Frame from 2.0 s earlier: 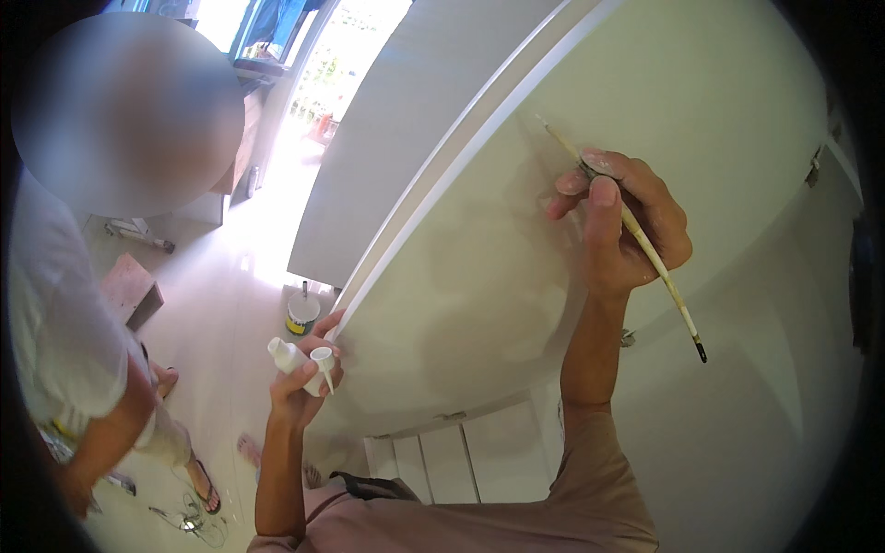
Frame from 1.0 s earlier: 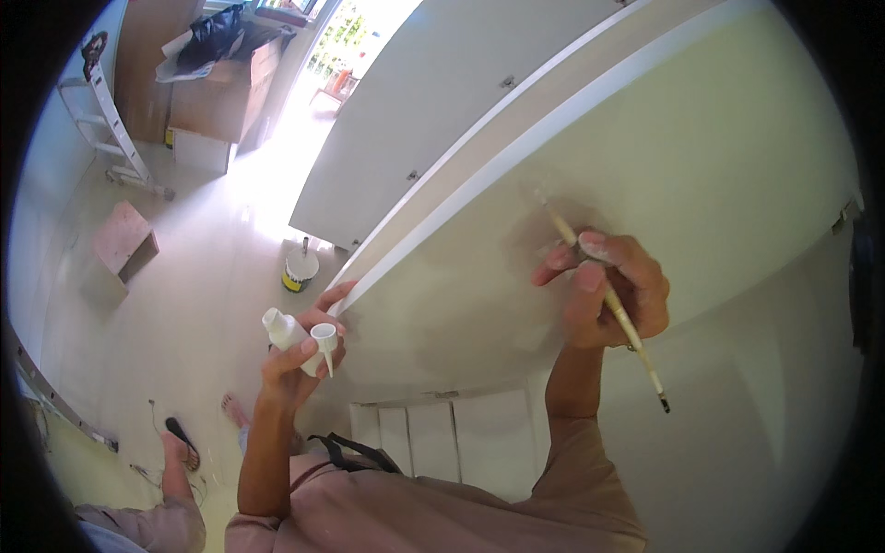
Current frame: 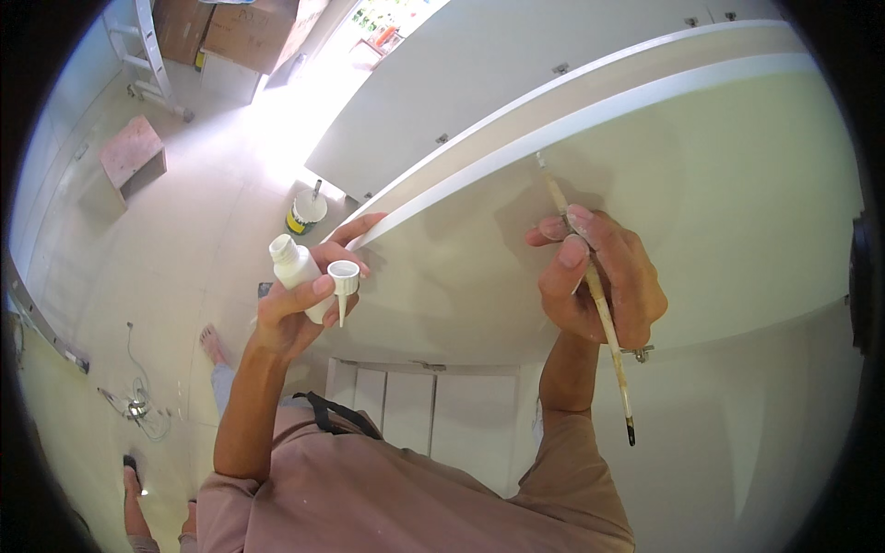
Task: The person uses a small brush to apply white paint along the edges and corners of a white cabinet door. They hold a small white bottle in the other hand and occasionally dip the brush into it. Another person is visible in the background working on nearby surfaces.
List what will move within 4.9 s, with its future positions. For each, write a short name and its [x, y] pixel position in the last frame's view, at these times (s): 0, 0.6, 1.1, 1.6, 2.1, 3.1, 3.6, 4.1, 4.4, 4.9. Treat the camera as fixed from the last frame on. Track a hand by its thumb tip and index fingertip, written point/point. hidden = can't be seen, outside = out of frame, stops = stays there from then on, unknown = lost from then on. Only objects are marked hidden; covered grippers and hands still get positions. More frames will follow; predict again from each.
thin wooden paintbrush: [597, 293] [601, 290] [597, 291] [595, 290] [590, 295] [573, 302] [573, 303] [574, 303] [573, 305] [566, 311]
right hand: [573, 229]/[584, 201] [577, 225]/[583, 201] [575, 226]/[579, 203] [572, 226]/[580, 203] [565, 228]/[572, 206] [548, 243]/[555, 221] [548, 241]/[553, 223] [546, 237]/[549, 219] [553, 241]/[556, 222] [543, 240]/[545, 224]

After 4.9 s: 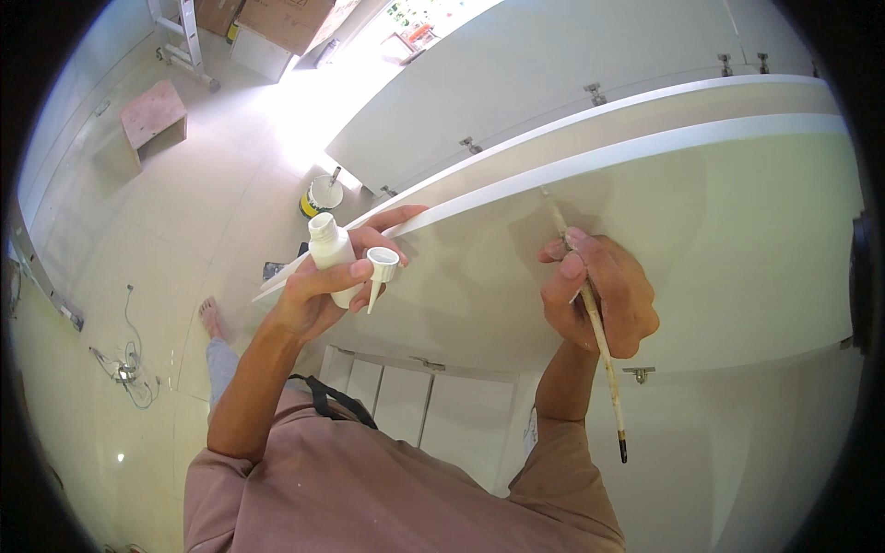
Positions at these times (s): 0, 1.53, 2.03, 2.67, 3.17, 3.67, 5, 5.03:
thin wooden paintbrush: [595, 319] [578, 323] [597, 314] [626, 302] [628, 306] [642, 304] stops
right hand: [580, 246]/[584, 230] [554, 254]/[551, 237] [586, 244]/[591, 228] [627, 239]/[636, 216] [629, 242]/[633, 217] [650, 245]/[638, 212] [642, 246]/[648, 217] [641, 245]/[646, 217]

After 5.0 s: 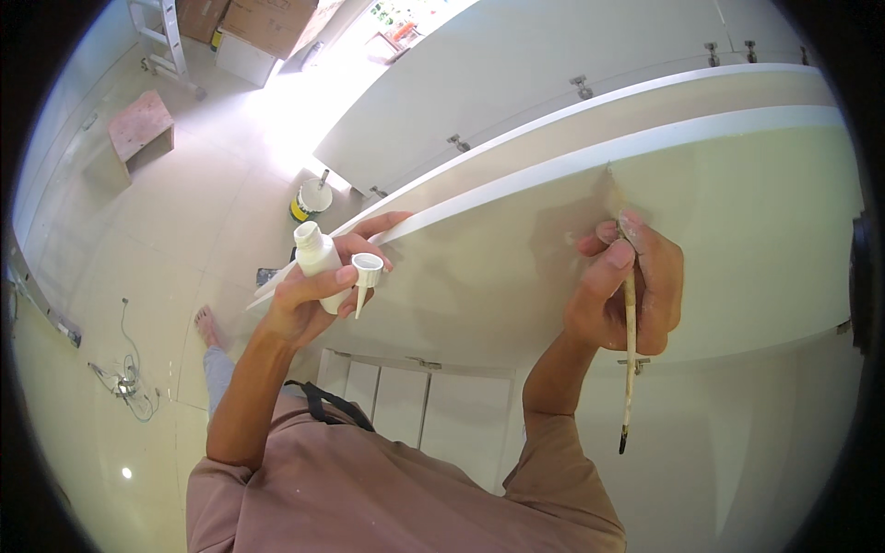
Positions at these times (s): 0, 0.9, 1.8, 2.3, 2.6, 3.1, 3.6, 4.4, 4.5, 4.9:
thin wooden paintbrush: [631, 301] [636, 304] [645, 304] [636, 314] [642, 316] [650, 312] [635, 320] [594, 309] [581, 316] [577, 315]
right hand: [629, 236]/[633, 207] [638, 242]/[636, 213] [647, 238]/[642, 211] [639, 241]/[624, 209] [647, 259]/[626, 210] [660, 265]/[643, 207] [635, 260]/[610, 214] [597, 242]/[596, 211] [579, 254]/[572, 225] [574, 250]/[578, 223]

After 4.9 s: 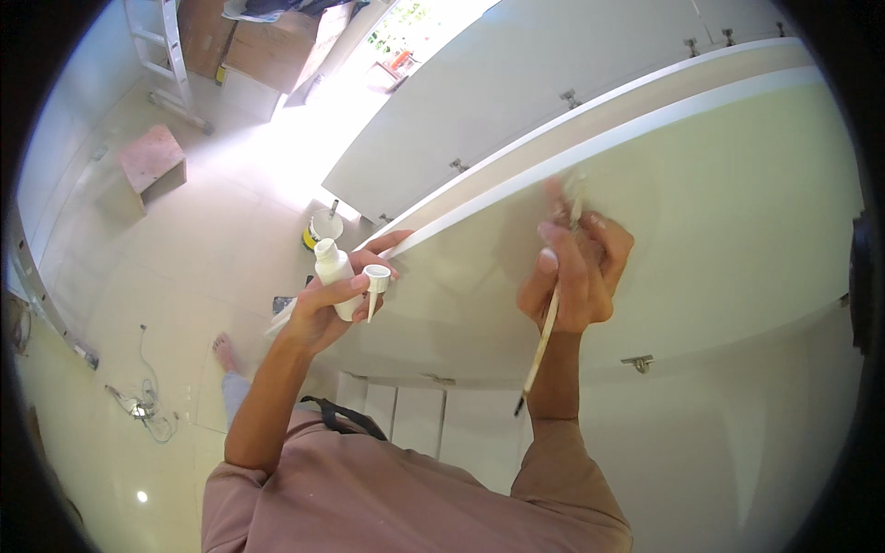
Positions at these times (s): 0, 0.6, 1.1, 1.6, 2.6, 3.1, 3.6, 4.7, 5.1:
thin wooden paintbrush: [555, 301] [371, 387] [185, 363] hidden hidden hidden hidden hidden hidden
small white bottle with nozzle cap: [336, 276] [210, 377] [116, 543] hidden hidden hidden hidden hidden hidden
left hand: [359, 283]/[392, 277] [221, 362]/[243, 338] unknown
right hand: [546, 246]/[545, 222] [329, 369]/[339, 371] [156, 375]/[148, 372] unknown

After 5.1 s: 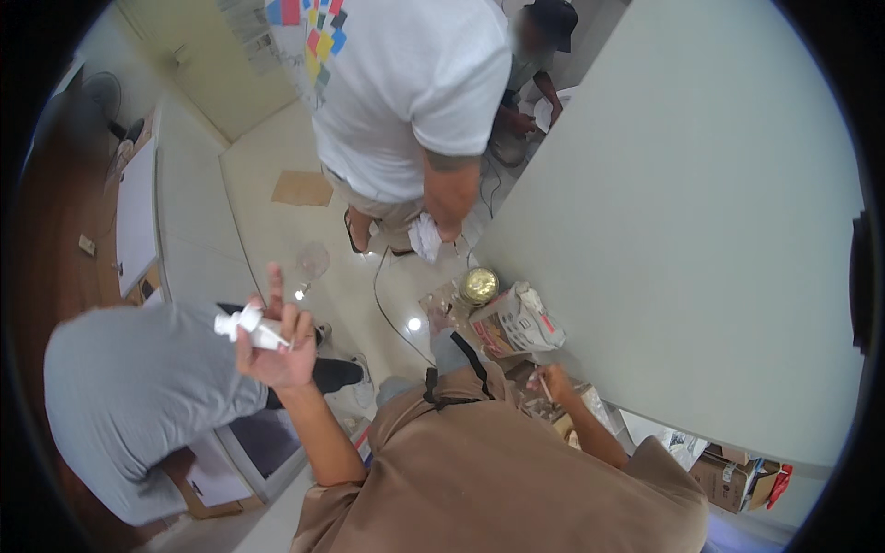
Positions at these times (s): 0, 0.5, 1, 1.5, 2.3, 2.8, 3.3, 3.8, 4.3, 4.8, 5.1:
thin wooden paintbrush: [545, 387] [540, 346] [493, 387] [501, 398] [525, 407] [522, 412] [523, 413] hidden hidden hidden hidden
small white bottle with nozzle cap: [253, 329] [203, 199] [224, 265] [366, 328] [460, 347] [482, 348] [472, 344] [281, 347] [195, 292] [175, 192] [216, 106]
left hand: [235, 331]/[251, 300] [186, 212]/[193, 179] [211, 284]/[217, 262] [358, 349]/[363, 346] [454, 370]/[480, 374] [475, 368]/[502, 371] [468, 365]/[495, 370] [267, 355]/[273, 339] [185, 297]/[186, 278] [168, 194]/[173, 181] [210, 107]/[217, 102]
right hand: [532, 386]/[535, 383] [528, 335]/[527, 334] [493, 376]/[491, 381] [502, 386]/[499, 386] [522, 397]/[517, 399] [519, 402]/[515, 406] [519, 401]/[515, 404] [520, 368]/[518, 372] [495, 365]/[495, 353] [421, 383]/[426, 382] [357, 353]/[359, 357]

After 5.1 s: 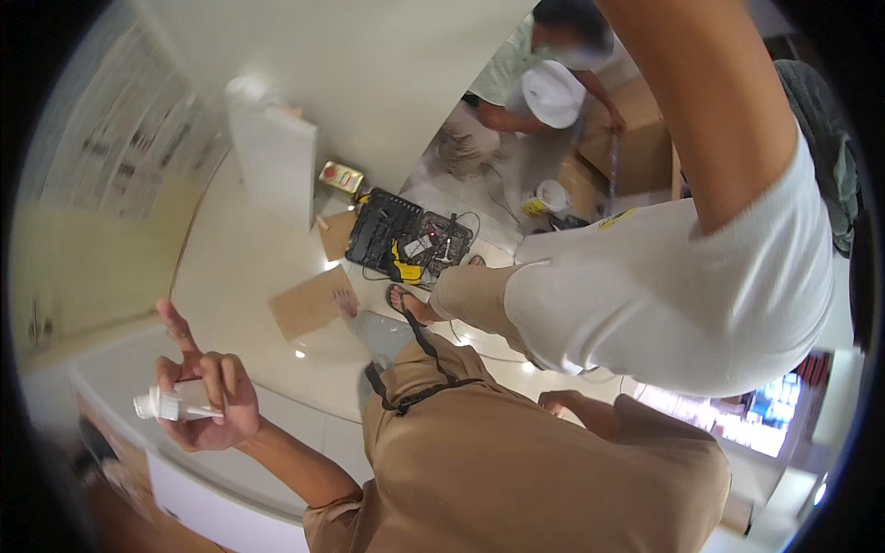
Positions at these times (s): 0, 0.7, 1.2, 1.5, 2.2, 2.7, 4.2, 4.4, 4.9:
thin wooden paintbrush: hidden [378, 424] [267, 424] [253, 425] [271, 415] [271, 412] [278, 406] [277, 403] [288, 408]
small white bottle with nozzle cap: [176, 402] [194, 83] [208, 53] [195, 67] [195, 64] [205, 62] [216, 69] stops
left hand: [166, 422]/[165, 392] [184, 89]/[209, 92] [201, 52]/[221, 60] [191, 63]/[208, 75] [191, 61]/[207, 70] [204, 56]/[216, 69] [214, 64]/[234, 77] [216, 64]/[234, 75] [223, 62]/[240, 76]
right hand: [542, 418]/[541, 418] [368, 417]/[378, 414] [274, 413]/[271, 422] [257, 413]/[255, 419] [275, 404]/[273, 411] [275, 401]/[275, 406] [284, 403]/[287, 406] [289, 400]/[288, 402] [299, 403]/[289, 405]

